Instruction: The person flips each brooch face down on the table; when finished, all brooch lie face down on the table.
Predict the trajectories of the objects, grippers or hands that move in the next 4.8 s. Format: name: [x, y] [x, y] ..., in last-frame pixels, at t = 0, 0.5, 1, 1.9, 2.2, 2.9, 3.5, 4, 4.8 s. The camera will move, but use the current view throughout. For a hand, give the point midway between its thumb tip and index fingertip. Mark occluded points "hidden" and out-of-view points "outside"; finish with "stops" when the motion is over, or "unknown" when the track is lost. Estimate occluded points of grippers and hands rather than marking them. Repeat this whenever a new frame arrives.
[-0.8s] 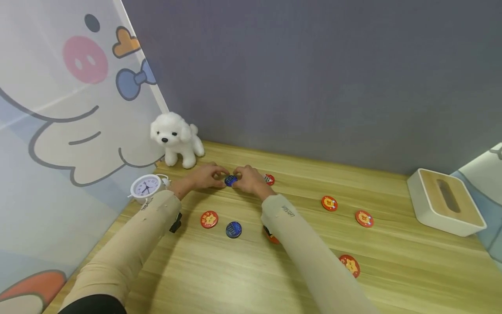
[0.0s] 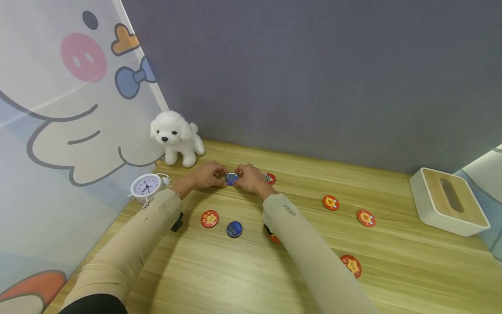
left hand: [224, 181] [224, 180] [223, 182] [224, 187] [224, 185] [243, 176] [260, 176] [263, 179] [263, 180]
right hand: [231, 181] [232, 180] [234, 182] [233, 187] [234, 185] [260, 168] [271, 177] [270, 179] [269, 181]

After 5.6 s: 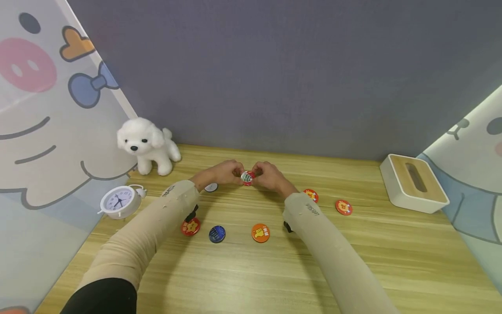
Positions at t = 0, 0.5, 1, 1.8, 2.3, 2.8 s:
left hand: [242, 182] [240, 181] [237, 185] [238, 183] [245, 174] [264, 174]
right hand: [251, 180] [252, 179] [250, 184] [250, 183] [260, 172] [289, 168]

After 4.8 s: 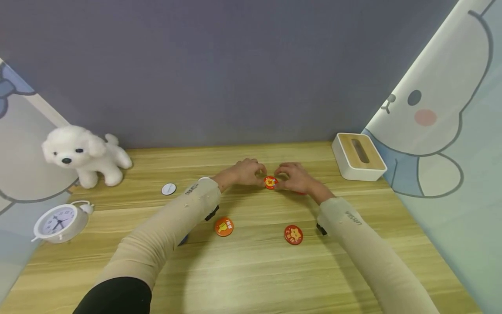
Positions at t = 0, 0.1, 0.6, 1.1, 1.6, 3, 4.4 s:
left hand: [266, 182] [266, 183] [268, 183] [265, 185] [267, 184] [260, 183] [283, 178]
right hand: [274, 182] [273, 182] [273, 184] [276, 185] [278, 185] [273, 187] [306, 176]

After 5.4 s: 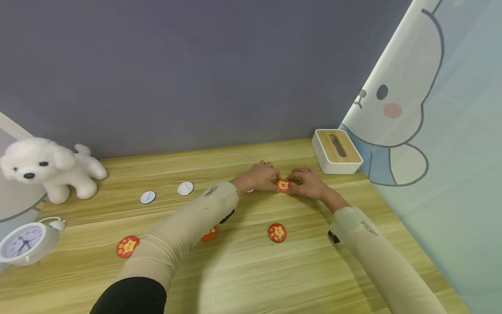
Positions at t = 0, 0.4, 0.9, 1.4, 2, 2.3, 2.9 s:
left hand: [280, 188] [281, 188] [281, 187] [281, 186] [279, 190] [278, 190] [263, 173]

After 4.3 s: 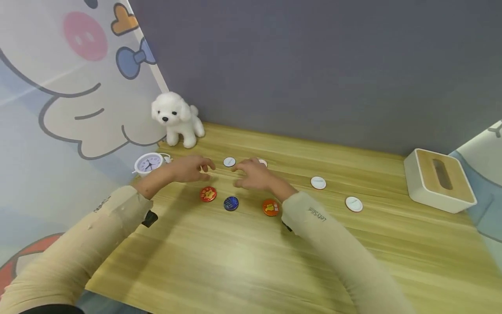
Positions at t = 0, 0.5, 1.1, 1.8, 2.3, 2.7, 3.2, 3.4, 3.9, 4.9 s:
left hand: [209, 175] [200, 193] [203, 198] [204, 198] [203, 198] [201, 198] [201, 195] [200, 196] [201, 194] [220, 198]
right hand: [230, 179] [207, 193] [207, 196] [206, 197] [207, 197] [212, 196] [211, 194] [212, 195] [219, 191] [238, 200]

